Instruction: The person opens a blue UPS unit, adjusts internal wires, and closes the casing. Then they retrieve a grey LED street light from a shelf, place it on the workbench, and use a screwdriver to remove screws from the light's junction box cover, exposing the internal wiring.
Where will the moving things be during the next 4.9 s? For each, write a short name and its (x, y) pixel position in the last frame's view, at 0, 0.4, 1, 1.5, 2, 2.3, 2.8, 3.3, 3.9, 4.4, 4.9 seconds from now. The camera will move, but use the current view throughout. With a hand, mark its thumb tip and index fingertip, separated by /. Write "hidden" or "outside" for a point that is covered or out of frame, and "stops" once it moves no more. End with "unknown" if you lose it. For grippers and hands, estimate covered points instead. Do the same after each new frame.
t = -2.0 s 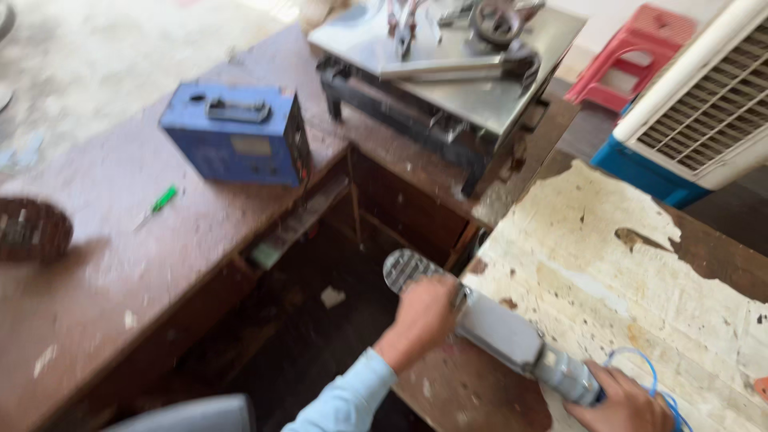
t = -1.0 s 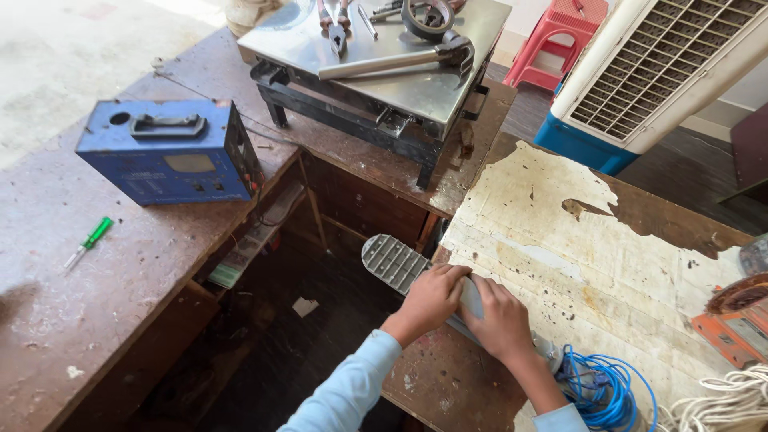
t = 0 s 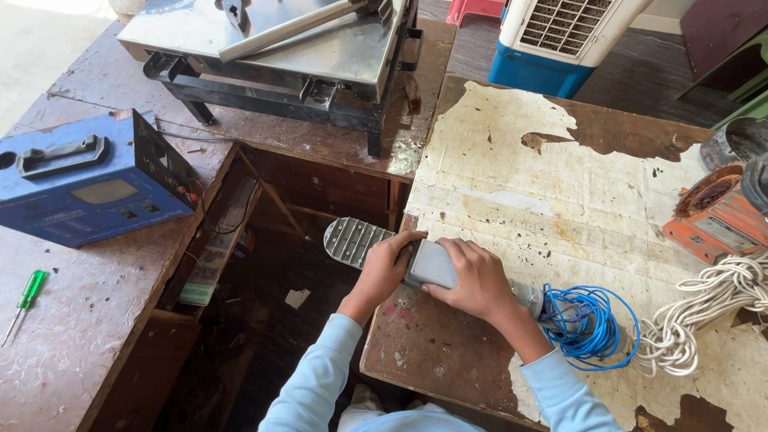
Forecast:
grey LED street light: (430, 265) (429, 265) (430, 265) (432, 261) (430, 262) (420, 265) (413, 265) (425, 255) stops
left hand: (412, 247)/(423, 233) (414, 247)/(418, 239) (422, 231)/(419, 226) (427, 226)/(421, 220) (420, 222)/(418, 218) (416, 234)/(415, 225) (407, 225)/(406, 219) (413, 217)/(411, 211) (417, 223)/(414, 218) (416, 221)/(412, 217) (414, 231)/(415, 226)
right hand: (427, 288)/(441, 241) (427, 289)/(442, 241) (426, 288)/(443, 242) (432, 283)/(447, 235) (429, 284)/(443, 238) (417, 287)/(435, 241) (407, 286)/(434, 242) (423, 273)/(446, 234) (427, 269)/(450, 228) stops

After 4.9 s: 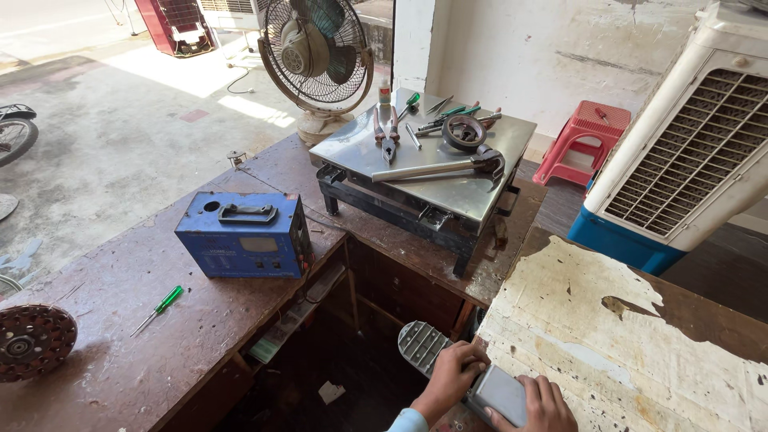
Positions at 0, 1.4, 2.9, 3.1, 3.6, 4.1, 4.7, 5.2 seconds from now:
grey LED street light: (494, 391) (494, 395) (498, 404) stops
left hand: (485, 365)/(487, 361) (484, 358)/(481, 352) (488, 371)/(486, 364) (487, 374)/(488, 369) (487, 361)/(485, 358) (491, 364)/(483, 346) (491, 343)/(489, 334) (468, 336)/(460, 321)
right hand: (487, 407)/(516, 371) (483, 412)/(516, 376) (495, 429)/(521, 381) (491, 425)/(518, 379) (500, 386)/(516, 385) (502, 377)/(512, 380) (487, 373)/(505, 370) (478, 378)/(505, 354)

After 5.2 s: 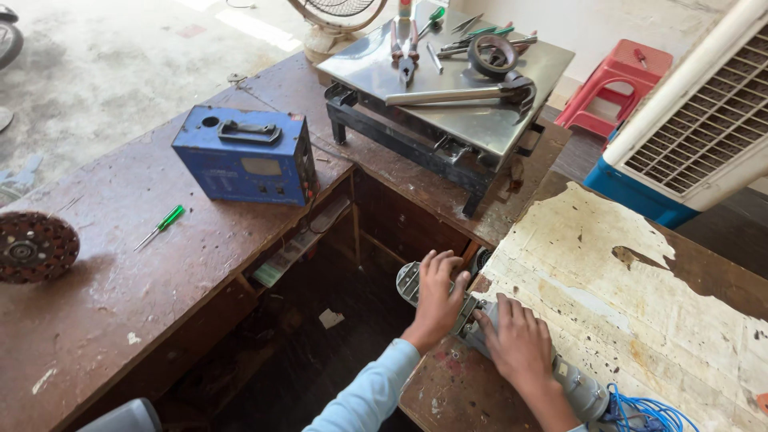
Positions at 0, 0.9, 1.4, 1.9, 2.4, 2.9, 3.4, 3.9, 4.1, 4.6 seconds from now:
grey LED street light: (492, 331) (493, 341) (493, 341) (493, 341) (482, 342) stops
green-handled screwdriver: (161, 227) (161, 227) (156, 238) (409, 243) (586, 344) (566, 348) (563, 347) (561, 341) (563, 336) (555, 341)
left hand: (470, 269)/(463, 255) (187, 205)/(173, 188) (147, 230)/(127, 229) (390, 251)/(391, 242) (549, 357)/(562, 358) (550, 353)/(554, 351) (545, 349)/(551, 348) (544, 349)/(547, 345) (560, 350)/(556, 341) (557, 348)/(554, 337)
right hand: (475, 309)/(503, 289) (408, 339)/(422, 312) (346, 363)/(358, 340) (471, 267)/(474, 248) (590, 329)/(596, 330) (570, 333)/(576, 333) (564, 336)/(571, 334) (549, 329)/(566, 330) (554, 337)/(560, 330) (560, 331)/(584, 340)

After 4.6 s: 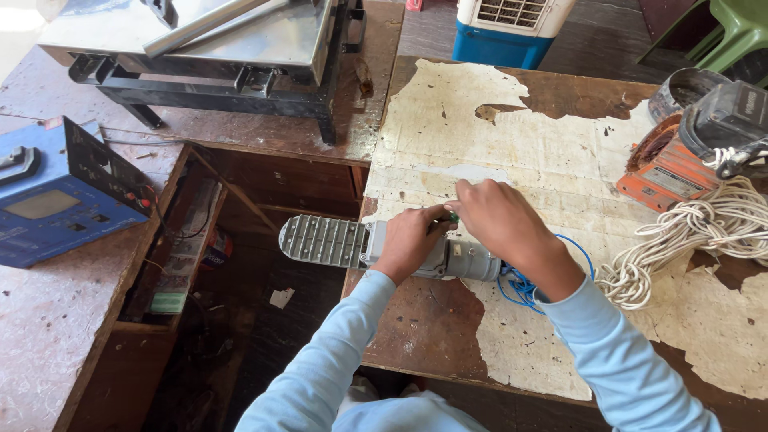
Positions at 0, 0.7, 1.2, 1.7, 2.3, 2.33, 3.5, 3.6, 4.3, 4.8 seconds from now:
left hand: (458, 222)/(453, 213) (460, 221)/(445, 217) (460, 218)/(452, 213) (457, 215)/(442, 213) (458, 218)/(450, 207) (456, 214)/(450, 204) (450, 212)/(447, 202) (451, 209)/(451, 201) (452, 216)/(438, 212) (454, 214)/(454, 206)
right hand: (452, 207)/(474, 204) (441, 214)/(466, 203) (440, 213)/(467, 201) (445, 222)/(453, 194) (449, 213)/(435, 217) (444, 219)/(433, 212) (446, 216)/(435, 200) (436, 200)/(450, 167) (437, 207)/(447, 198) (440, 193)/(460, 190)

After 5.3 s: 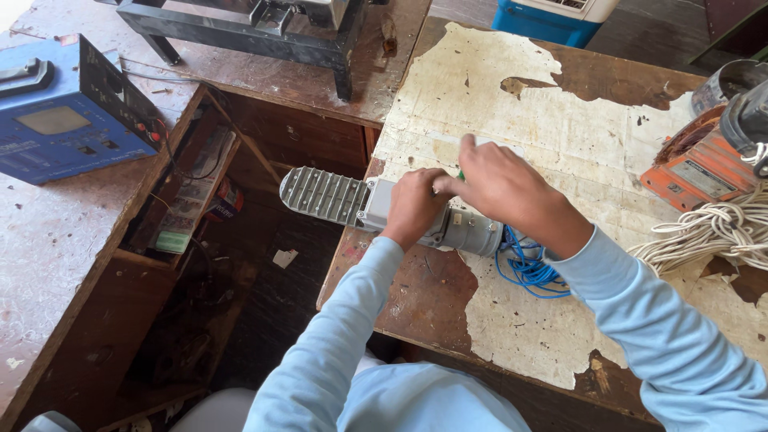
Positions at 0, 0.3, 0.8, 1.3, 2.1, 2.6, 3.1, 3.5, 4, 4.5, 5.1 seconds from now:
green-handled screwdriver: (456, 182) (456, 184) (455, 183) (466, 169) (472, 170) (469, 179) (459, 176) (463, 175) (465, 175) (475, 171) (472, 178)
left hand: (458, 183)/(458, 173) (466, 191)/(457, 178) (465, 196)/(459, 179) (457, 200)/(452, 186) (451, 205)/(451, 190) (447, 203)/(448, 193) (452, 202)/(450, 197) (461, 197)/(459, 181) (455, 198)/(454, 189) (457, 191)/(456, 191) (456, 197)/(451, 196)
right hand: (440, 186)/(475, 152) (455, 174)/(451, 174) (460, 187)/(452, 188) (461, 164)/(464, 159) (465, 163)/(472, 164) (465, 172)/(469, 170) (449, 166)/(460, 149) (450, 169)/(463, 159) (455, 164)/(464, 157) (467, 160)/(480, 153) (465, 167)/(475, 161)

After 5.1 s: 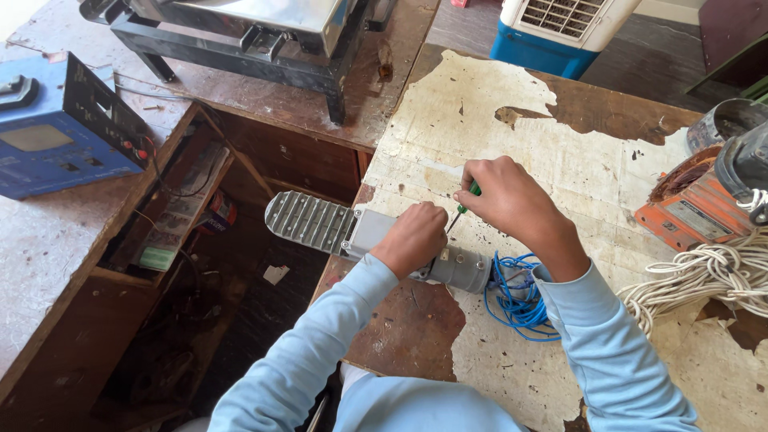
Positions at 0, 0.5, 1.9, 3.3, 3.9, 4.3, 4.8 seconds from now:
green-handled screwdriver: (463, 206) (463, 212) (464, 211) (462, 213) (460, 201) (388, 185) (369, 181)
left hand: (447, 224)/(442, 224) (444, 233)/(442, 228) (441, 242)/(443, 235) (446, 208)/(435, 211) (438, 179)/(424, 187) (374, 191)/(382, 183) (371, 201)/(378, 189)
right hand: (457, 195)/(467, 189) (459, 201)/(471, 199) (459, 202)/(469, 201) (451, 204)/(466, 197) (452, 194)/(463, 191) (379, 186)/(384, 177) (363, 178)/(369, 175)

